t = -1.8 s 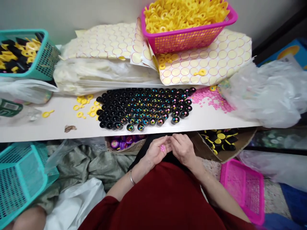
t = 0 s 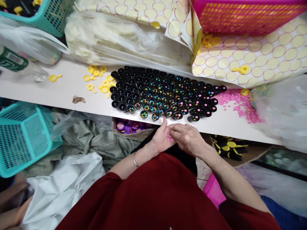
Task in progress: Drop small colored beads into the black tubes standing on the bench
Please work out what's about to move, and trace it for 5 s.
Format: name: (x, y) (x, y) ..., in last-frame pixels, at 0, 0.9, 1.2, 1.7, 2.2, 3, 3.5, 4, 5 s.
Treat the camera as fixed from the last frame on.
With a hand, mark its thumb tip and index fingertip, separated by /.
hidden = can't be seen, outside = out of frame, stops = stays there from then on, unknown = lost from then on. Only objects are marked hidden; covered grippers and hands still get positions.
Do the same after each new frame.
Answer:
right hand: (173, 135)/(169, 135) (178, 129)/(174, 131) (177, 128)/(175, 130) (179, 107)/(179, 110) (177, 107)/(177, 110) (173, 135)/(168, 135) (176, 137)/(171, 137) (201, 100)/(198, 103) (192, 92)/(191, 95)

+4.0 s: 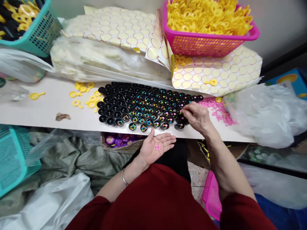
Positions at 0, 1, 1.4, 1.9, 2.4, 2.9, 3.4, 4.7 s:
right hand: (183, 110)/(181, 113) (175, 103)/(175, 106) (176, 103)/(175, 105) (179, 106)/(178, 108) (162, 146)/(158, 147) (164, 144)/(161, 144) (164, 146)/(160, 146) (174, 108)/(172, 111)

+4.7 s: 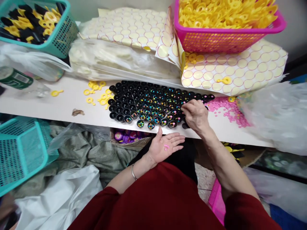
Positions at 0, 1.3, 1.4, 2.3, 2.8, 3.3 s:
right hand: (183, 107)/(181, 109) (171, 147)/(167, 147) (171, 146)/(166, 147) (175, 150)/(168, 148) (197, 100)/(194, 103) (196, 98)/(194, 100)

